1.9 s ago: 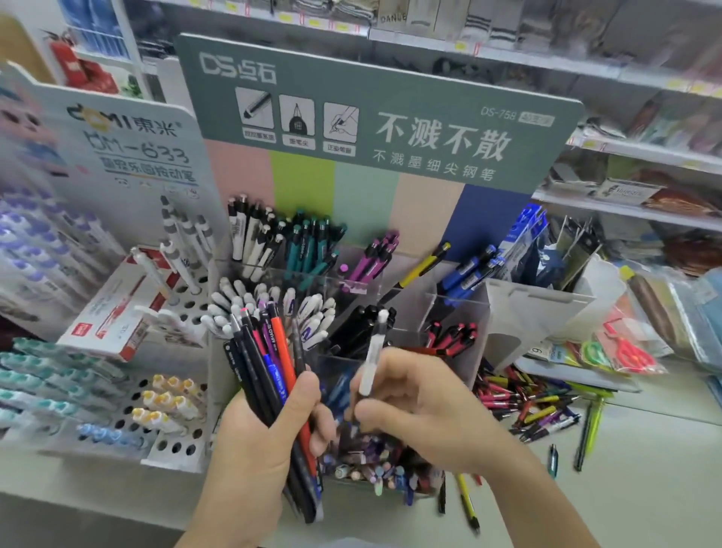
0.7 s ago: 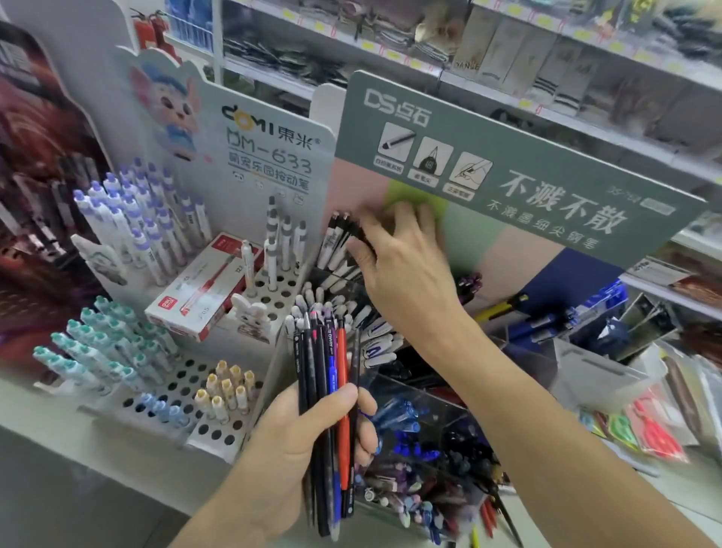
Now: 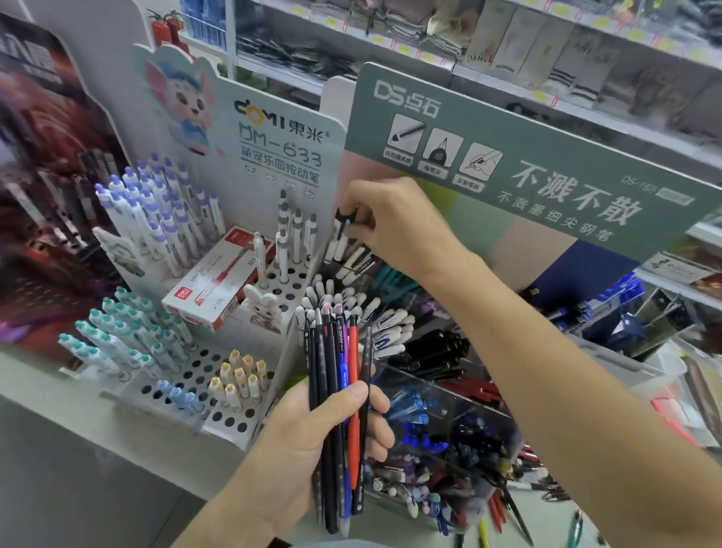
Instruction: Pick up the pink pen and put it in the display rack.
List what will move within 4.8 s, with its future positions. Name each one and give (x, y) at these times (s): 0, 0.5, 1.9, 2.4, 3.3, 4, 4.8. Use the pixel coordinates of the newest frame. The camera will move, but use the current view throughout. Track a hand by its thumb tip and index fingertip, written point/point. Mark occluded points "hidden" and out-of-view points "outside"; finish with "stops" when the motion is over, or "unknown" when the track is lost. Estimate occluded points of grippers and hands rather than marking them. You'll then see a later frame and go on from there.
bundle of assorted pens: (337, 420) (371, 446) (436, 513) (439, 508) (441, 508) (421, 507) (384, 461)
bunch of black pens: (324, 427) (359, 452) (432, 543) outside outside outside (477, 341)
orange pen: (353, 407) (389, 439) outside (460, 470) (465, 490) (438, 499) (396, 422)
pink pen: hidden (365, 391) hidden (442, 461) (446, 478) (422, 475) (372, 408)
purple pen: hidden hidden (446, 455) (454, 456) (459, 466) (425, 435) (385, 399)
blue pen: (345, 435) (381, 468) hidden outside (446, 528) (422, 520) (390, 487)
teal pen: hidden hidden (432, 496) (427, 498) (430, 502) (412, 491) (368, 441)
left hand: (368, 386)/(386, 398) (400, 422)/(414, 406) (480, 514)/(475, 495) (466, 490)/(476, 504) (484, 536)/(478, 524) (449, 495)/(453, 502) (412, 448)/(419, 443)
right hand: (348, 236)/(350, 214) (395, 386)/(398, 364) (450, 472)/(456, 456) (464, 484)/(467, 470) (511, 513)/(483, 491) (496, 500)/(489, 494) (517, 331)/(522, 321)

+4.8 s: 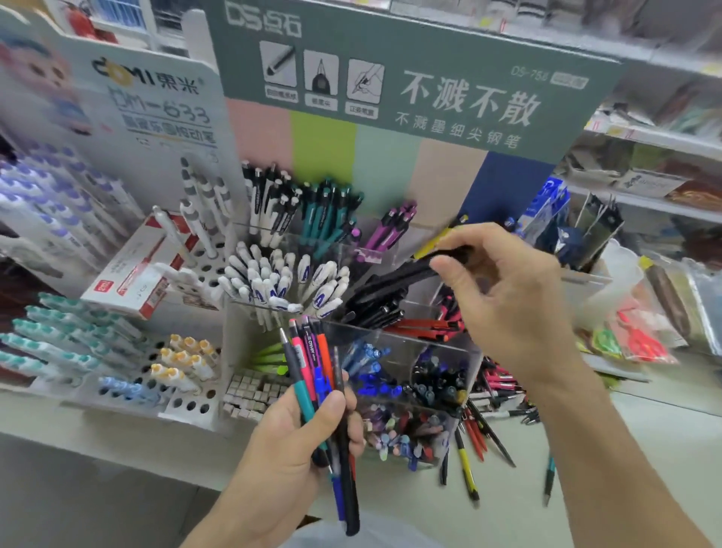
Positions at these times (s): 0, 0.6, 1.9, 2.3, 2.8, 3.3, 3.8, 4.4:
bundle of assorted pens: (320, 412) (276, 376) (303, 376) (307, 375) (323, 385) (351, 415) (348, 416) (345, 395)
bunch of black pens: (400, 278) (373, 298) stops
black pen: (344, 446) (300, 380) (384, 275) hidden hidden hidden hidden hidden
orange pen: (331, 373) (263, 343) (319, 380) (322, 379) (338, 395) (368, 427) (381, 416) (453, 316)
pink pen: (303, 364) (240, 353) (282, 346) (289, 345) (309, 347) (356, 370) (356, 373) (344, 369)
purple pen: (317, 353) hidden (294, 341) (299, 340) (322, 347) (370, 382) (372, 381) (360, 357)
blue pen: (328, 435) (295, 397) (321, 423) (324, 421) (330, 438) (343, 459) (338, 460) (351, 435)
teal pen: (302, 395) (251, 373) (288, 375) (292, 374) (308, 381) (337, 408) (337, 409) (334, 397)
left hand: (347, 395)/(357, 389) (285, 354)/(297, 347) (325, 371)/(332, 357) (328, 368)/(334, 355) (348, 376)/(355, 365) (380, 419)/(393, 411) (371, 411)/(385, 410) (382, 404)/(387, 390)
right hand: (438, 260)/(440, 248) (333, 446)/(342, 415) (417, 259)/(421, 232) (348, 336)/(374, 290) (377, 298)/(375, 288) (368, 363)/(372, 328) (407, 362)/(405, 344) (505, 300)/(529, 292)

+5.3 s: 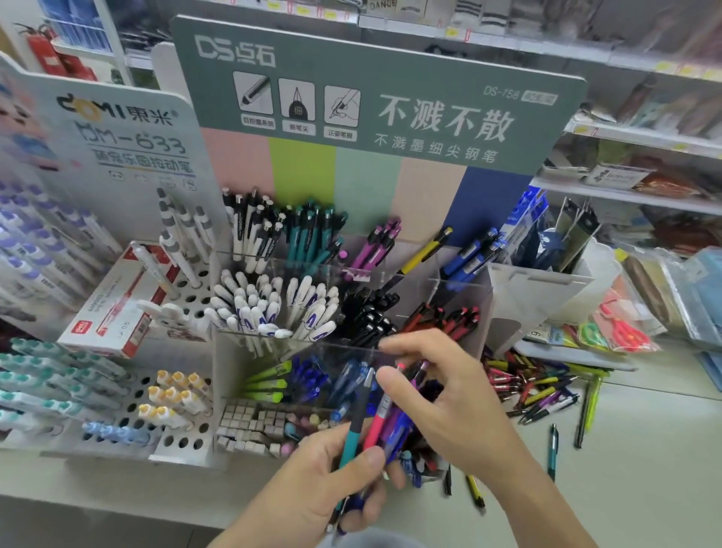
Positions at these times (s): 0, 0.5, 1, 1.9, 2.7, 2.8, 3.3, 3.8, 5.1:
bundle of assorted pens: (370, 441) (356, 434) (357, 427) (323, 403) (311, 368) (317, 366) (315, 433) hidden hidden
pink pen: (378, 420) (443, 337) (459, 335) (451, 330) hidden hidden hidden hidden hidden
purple pen: (402, 404) (387, 410) (382, 387) (400, 292) (375, 249) (377, 245) (354, 244) stops
blue pen: (386, 452) (376, 445) (370, 437) (333, 395) (318, 367) (325, 366) (341, 425) (383, 372) hidden
teal pen: (351, 444) (332, 438) (339, 421) (309, 403) (303, 374) (309, 372) (303, 437) (272, 412) (319, 420)
left hand: (391, 450)/(401, 457) (373, 452)/(389, 424) (372, 423)/(377, 437) (351, 398)/(363, 389) (323, 396)/(350, 370) (331, 395)/(354, 365) (317, 447)/(333, 439) (284, 420)/(301, 420) (345, 431)/(343, 402)
right hand: (383, 368)/(381, 352) (502, 294)/(512, 293) (469, 321)/(481, 314) (474, 269)/(462, 258) (351, 250)/(377, 226) (365, 233)/(377, 219) (337, 400)/(336, 387) (415, 371)/(413, 361) (333, 425)/(343, 414)

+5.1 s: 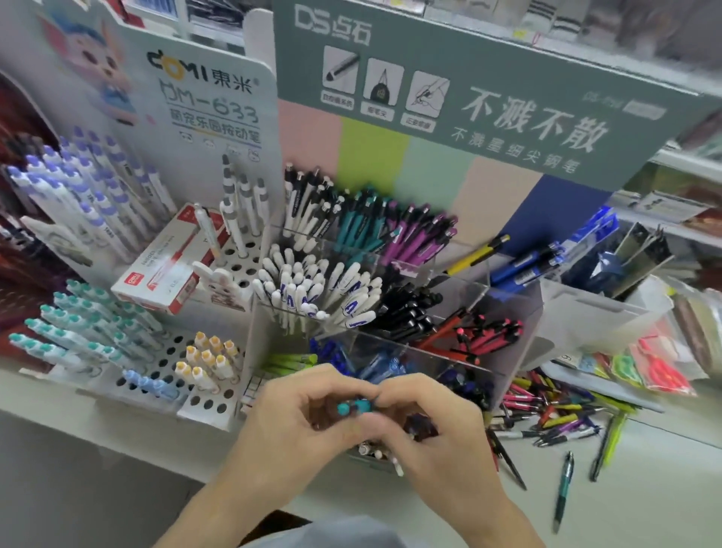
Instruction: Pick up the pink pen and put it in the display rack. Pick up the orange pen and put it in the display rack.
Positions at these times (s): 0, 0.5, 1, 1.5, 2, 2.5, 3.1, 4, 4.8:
teal pen: (354, 407) (401, 277) (356, 229) (365, 228) hidden hidden hidden hidden hidden
handful of mixed pens: (547, 412) (547, 412) (547, 412) (547, 412) (547, 412) (547, 412) (535, 414) (547, 449) (548, 453)
left hand: (384, 423)/(382, 394) (397, 287)/(397, 256) (349, 237)/(338, 200) (343, 226)/(338, 210) (628, 492)/(627, 498) (520, 428)/(499, 388) (530, 385)/(509, 355) (530, 443)/(515, 406) (536, 464)/(527, 420)
right hand: (364, 414)/(376, 405) (428, 255)/(438, 243) (374, 237)/(381, 219) (425, 236)/(422, 231) (655, 492)/(662, 492) (561, 441)/(592, 421) (538, 421)/(553, 400) (564, 459)/(576, 432) (553, 465)/(571, 468)

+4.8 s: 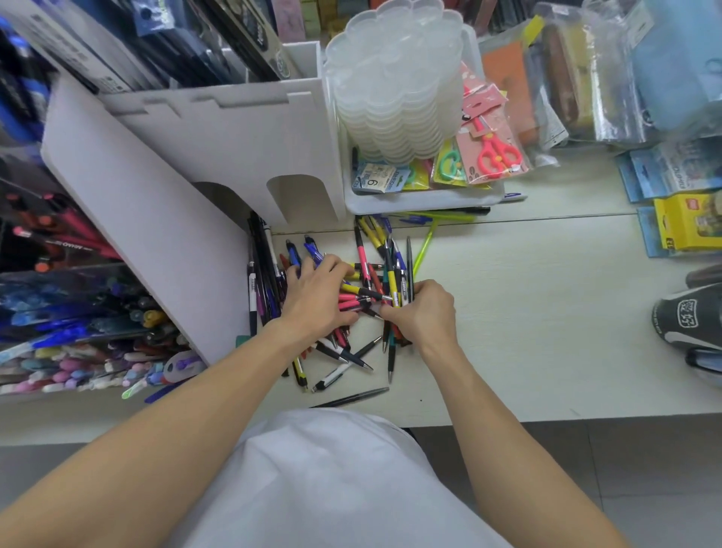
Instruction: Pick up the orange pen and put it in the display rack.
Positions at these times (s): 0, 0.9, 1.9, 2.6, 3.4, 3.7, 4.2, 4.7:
handful of mixed pens: (367, 299) (371, 298) (389, 303) (357, 311) (349, 303) (354, 362) (349, 383) (343, 363)
yellow and black pens: hidden (396, 280) (446, 261) (368, 305) (363, 312) (356, 369) (362, 378) (391, 366)
left hand: (360, 313)/(352, 271) (347, 262)/(335, 276) (393, 301)/(393, 303) (386, 305)/(373, 320) (370, 282)/(364, 284) (394, 361)/(390, 349) (386, 396)/(386, 378) (366, 326)/(371, 345)
right hand: (376, 308)/(401, 303) (392, 302)/(395, 305) (423, 259)/(404, 267) (356, 327)/(350, 319) (371, 335)/(379, 309) (379, 304)/(393, 276) (388, 340)/(390, 311) (404, 313)/(408, 307)

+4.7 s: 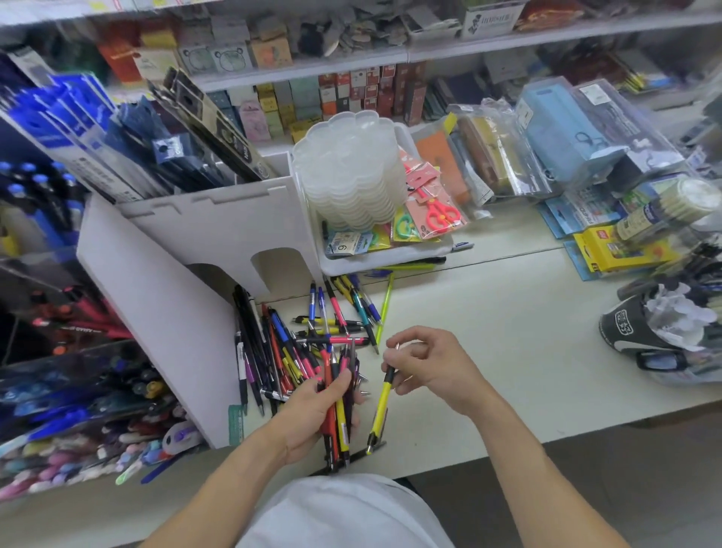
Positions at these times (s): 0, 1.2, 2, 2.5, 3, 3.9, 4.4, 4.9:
handful of mixed pens: (336, 412) (298, 405) (7, 449) outside outside outside outside outside
yellow and black pens: (381, 409) (405, 316) (147, 404) (70, 426) outside (24, 248) stops
purple pen: hidden hidden hidden hidden outside (29, 476) (46, 386) outside
left hand: (353, 371)/(360, 391) (333, 361)/(315, 391) (40, 407)/(52, 434) outside/(9, 449) outside outside/(36, 464) outside/(47, 429) outside
right hand: (385, 353)/(388, 348) (429, 337)/(439, 329) (47, 471)/(95, 440) outside outside (46, 412)/(49, 388) (26, 343)/(53, 317) outside

